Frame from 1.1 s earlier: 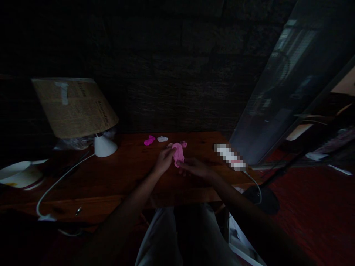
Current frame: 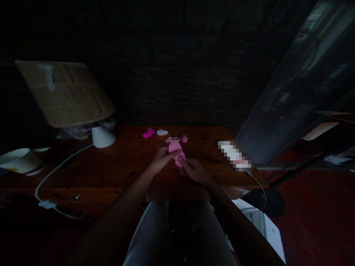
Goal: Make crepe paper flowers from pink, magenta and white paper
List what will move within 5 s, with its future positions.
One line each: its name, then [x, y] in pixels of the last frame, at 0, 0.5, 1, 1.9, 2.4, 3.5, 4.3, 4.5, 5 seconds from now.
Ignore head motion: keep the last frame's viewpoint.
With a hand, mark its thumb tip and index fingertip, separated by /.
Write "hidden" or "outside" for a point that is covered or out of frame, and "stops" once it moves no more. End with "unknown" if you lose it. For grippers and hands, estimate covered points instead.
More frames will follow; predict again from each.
pink crepe paper piece: [177, 154] [178, 154] [179, 153] [181, 156] [182, 162] [180, 162] [184, 160] stops
left hand: [183, 152]/[179, 154] [180, 150]/[178, 150] [182, 151]/[181, 148] [183, 156]/[181, 151] [184, 156]/[183, 158] [184, 154]/[176, 161] [186, 159]/[182, 165] [185, 159]/[182, 165] [185, 157]/[183, 162]
right hand: [179, 158]/[181, 173] [179, 158]/[178, 169] [186, 153]/[186, 164] [182, 156]/[184, 166] [186, 155]/[189, 169] [182, 159]/[184, 168] [187, 154]/[188, 167] [186, 156]/[188, 169] [187, 154]/[186, 167]

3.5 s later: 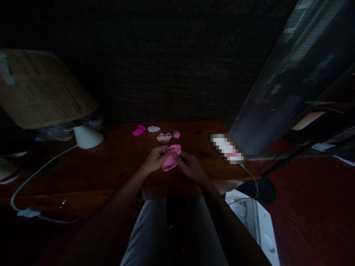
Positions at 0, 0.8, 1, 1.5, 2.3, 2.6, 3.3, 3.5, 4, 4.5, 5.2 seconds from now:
pink crepe paper piece: [171, 158] [176, 156] [174, 158] [174, 158] [172, 148] [172, 151] [171, 149] [171, 149] [172, 151] [173, 149] [177, 152]
left hand: [175, 150]/[168, 157] [178, 154]/[174, 161] [177, 155]/[174, 161] [177, 153]/[176, 158] [173, 146]/[171, 150] [175, 149]/[173, 154] [171, 144]/[166, 155] [171, 144]/[165, 156] [172, 147]/[171, 152] [176, 151]/[174, 155] [178, 156]/[172, 164]
right hand: [173, 155]/[176, 164] [179, 149]/[180, 162] [177, 152]/[180, 165] [178, 149]/[179, 162] [172, 156]/[173, 162] [173, 157]/[174, 162] [175, 154]/[174, 156] [175, 154]/[174, 157] [173, 156]/[175, 163] [175, 154]/[176, 162] [179, 150]/[180, 163]

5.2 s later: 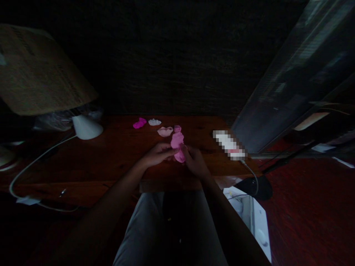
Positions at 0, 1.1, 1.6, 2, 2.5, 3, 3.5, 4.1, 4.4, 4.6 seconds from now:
pink crepe paper piece: [178, 147] [177, 146] [181, 159] [177, 163] [177, 162] [177, 161] [177, 164] [177, 162] [177, 165] [177, 165]
left hand: [179, 151]/[173, 158] [179, 151]/[173, 160] [182, 158]/[176, 164] [181, 163]/[175, 168] [178, 156]/[178, 159] [179, 156]/[176, 163] [181, 159]/[179, 160] [178, 157]/[176, 154] [179, 155]/[177, 156] [180, 156]/[177, 157]
right hand: [181, 145]/[181, 158] [179, 143]/[181, 155] [180, 154]/[178, 160] [174, 156]/[174, 160] [175, 155]/[175, 158] [174, 153]/[173, 157] [174, 153]/[177, 162] [177, 148]/[176, 154] stops

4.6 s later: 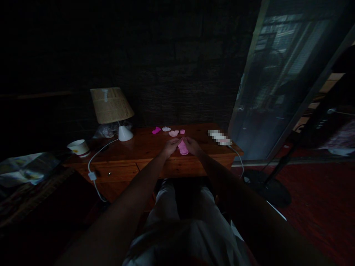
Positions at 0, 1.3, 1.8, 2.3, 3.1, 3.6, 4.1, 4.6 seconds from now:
pink crepe paper piece: [183, 147] [186, 132] [185, 131] [185, 127] stops
left hand: [184, 139]/[183, 142] [186, 128]/[184, 134] [186, 128]/[184, 135] stops
right hand: [181, 138]/[181, 142] [183, 121]/[185, 131] stops

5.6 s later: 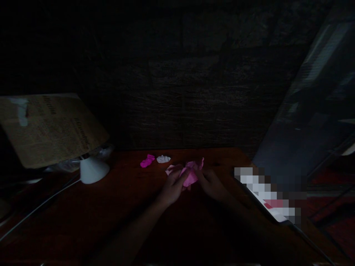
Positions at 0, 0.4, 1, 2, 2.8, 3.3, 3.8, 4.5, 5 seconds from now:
pink crepe paper piece: [191, 174] [192, 176] [191, 175] [190, 179] [191, 182] [191, 184] [191, 187] [189, 181] [188, 181]
left hand: [190, 169]/[190, 181] [188, 169]/[186, 181] [188, 168]/[184, 181] [189, 170]/[189, 181] [190, 170]/[186, 181] [192, 173]/[188, 184] [192, 177]/[189, 185] [191, 171]/[190, 178] [188, 169]/[188, 167]
right hand: [192, 167]/[193, 184] [191, 168]/[198, 184] [191, 168]/[197, 184] [190, 170]/[195, 185] [189, 171]/[192, 184] [190, 167]/[194, 181] [191, 167]/[192, 178] [191, 168]/[190, 171] [191, 169]/[192, 170]

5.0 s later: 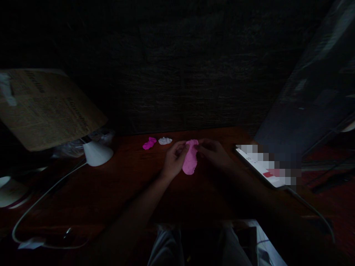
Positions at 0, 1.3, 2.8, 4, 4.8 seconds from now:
pink crepe paper piece: [190, 157] [193, 164] [184, 163] [188, 164] [188, 163]
right hand: [193, 146]/[194, 148] [195, 150]/[192, 149] [189, 155]/[192, 160] stops

